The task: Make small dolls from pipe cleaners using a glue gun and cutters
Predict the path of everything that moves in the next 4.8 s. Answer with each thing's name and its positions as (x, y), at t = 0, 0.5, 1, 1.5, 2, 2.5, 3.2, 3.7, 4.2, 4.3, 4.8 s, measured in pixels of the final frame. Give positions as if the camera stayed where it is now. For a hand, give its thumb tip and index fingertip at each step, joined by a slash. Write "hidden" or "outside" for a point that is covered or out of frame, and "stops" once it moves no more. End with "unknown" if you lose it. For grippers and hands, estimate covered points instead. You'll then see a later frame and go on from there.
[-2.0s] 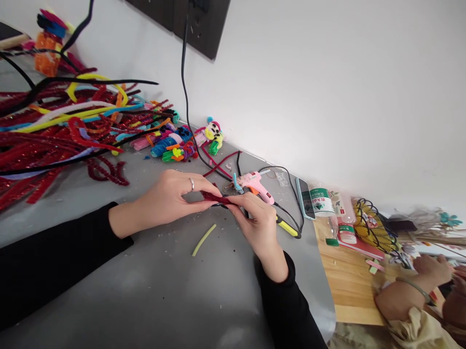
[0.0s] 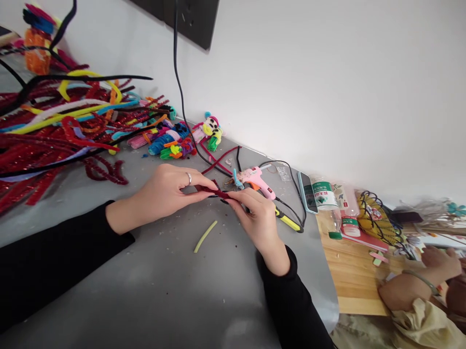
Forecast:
left hand: (214, 191)/(218, 194) (213, 191)/(218, 192) (214, 192)/(217, 191) (210, 188)/(214, 189) (211, 187)/(211, 188) (210, 186)/(208, 190) (210, 185)/(207, 190) (212, 189)/(214, 190) (212, 186)/(208, 188) stops

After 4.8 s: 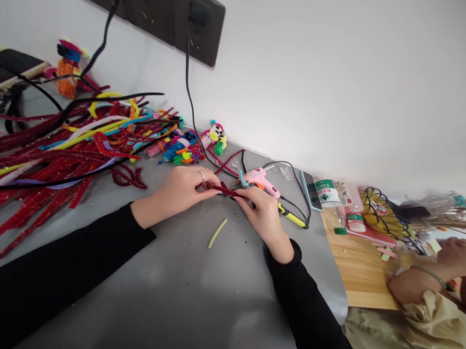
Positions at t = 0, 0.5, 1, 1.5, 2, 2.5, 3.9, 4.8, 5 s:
pink glue gun: (260, 178) (260, 178) (260, 178) (260, 178) (260, 178) (260, 178) (259, 179) (269, 171) (269, 171)
right hand: (236, 196)/(231, 196) (236, 196)/(230, 196) (236, 196)/(230, 196) (236, 196)/(230, 196) (233, 199)/(227, 199) (230, 189)/(226, 189) (268, 191)/(265, 189) (251, 185)/(251, 174) (232, 198)/(227, 190)

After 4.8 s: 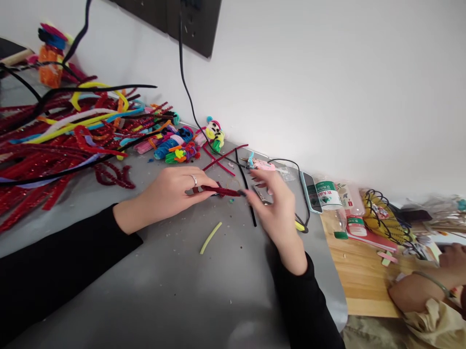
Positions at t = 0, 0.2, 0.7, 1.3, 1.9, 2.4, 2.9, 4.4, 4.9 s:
right hand: (248, 186)/(249, 173) (227, 199)/(222, 191) (227, 199)/(221, 199) (230, 195)/(224, 191) (230, 195)/(224, 194) (230, 195)/(223, 198) (228, 196)/(220, 195) (228, 196)/(221, 195) (232, 194)/(225, 193)

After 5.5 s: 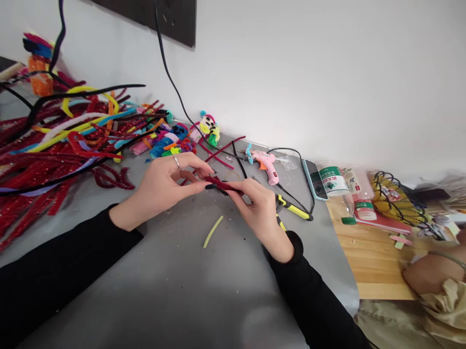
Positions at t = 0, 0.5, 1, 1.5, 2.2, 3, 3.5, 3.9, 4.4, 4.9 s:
dark red pipe cleaner piece: (221, 184) (202, 167) (207, 172) (207, 173) (201, 161) (200, 166) stops
yellow and black cutters: (282, 206) (282, 206) (274, 208) (280, 209) (242, 184) (241, 189) stops
left hand: (212, 182)/(214, 174) (212, 165)/(209, 173) (218, 175)/(216, 178) (216, 173)/(216, 173) (209, 164)/(208, 165) (211, 164)/(211, 166) (213, 165)/(211, 166) (211, 164)/(210, 164) stops
right hand: (228, 188)/(222, 188) (249, 199)/(251, 182) (280, 223)/(283, 209) (285, 228)/(287, 212) (232, 193)/(248, 182) (227, 196)/(244, 185) (228, 195)/(246, 187) (232, 191)/(248, 187) (230, 194)/(246, 183) (229, 195)/(245, 185)

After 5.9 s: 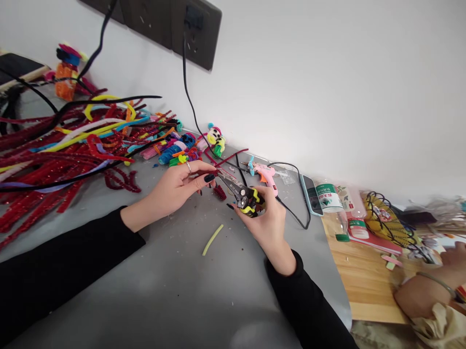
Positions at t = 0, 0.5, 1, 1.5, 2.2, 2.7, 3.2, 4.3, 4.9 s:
dark red pipe cleaner piece: (205, 174) (206, 171) (204, 172) (204, 172) (204, 172) (205, 173) (203, 170) (214, 189) (214, 188)
yellow and black cutters: (248, 199) (248, 197) (244, 199) (244, 199) (249, 197) (246, 200) (269, 206) (294, 237) (294, 237)
left hand: (219, 174)/(215, 173) (218, 173)/(213, 170) (213, 176)/(208, 172) (209, 177)/(209, 174) (218, 175)/(210, 172) (218, 177)/(212, 171) (217, 170)/(212, 178) (220, 190)/(219, 189) (222, 185)/(220, 187)
right hand: (235, 201)/(249, 193) (238, 200)/(252, 192) (232, 202)/(248, 194) (231, 203)/(247, 196) (234, 201)/(250, 197) (231, 203)/(247, 195) (256, 214)/(268, 196) (225, 191)/(222, 197) (231, 191)/(226, 186)

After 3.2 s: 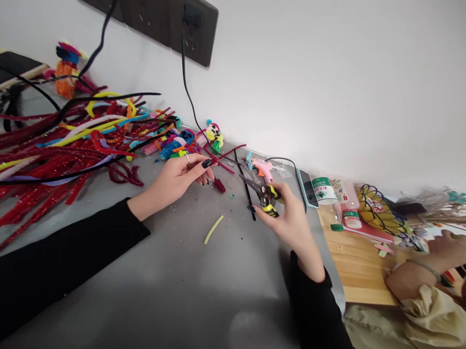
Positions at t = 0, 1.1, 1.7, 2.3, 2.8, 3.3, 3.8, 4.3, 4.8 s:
dark red pipe cleaner piece: (203, 164) (213, 182) (214, 181) (215, 179) (216, 182) (221, 178) stops
yellow and black cutters: (267, 197) (290, 225) stops
left hand: (217, 163)/(212, 171) (220, 183)/(219, 182) (221, 178)/(219, 180) (217, 179)/(218, 180) (217, 180)/(217, 182) (215, 175)/(215, 174) (211, 173)/(213, 178) stops
right hand: (254, 205)/(266, 188) (225, 183)/(221, 190) (230, 183)/(225, 179) (226, 183)/(219, 182) (226, 184)/(218, 186) (231, 181)/(222, 180) (226, 182)/(218, 182) stops

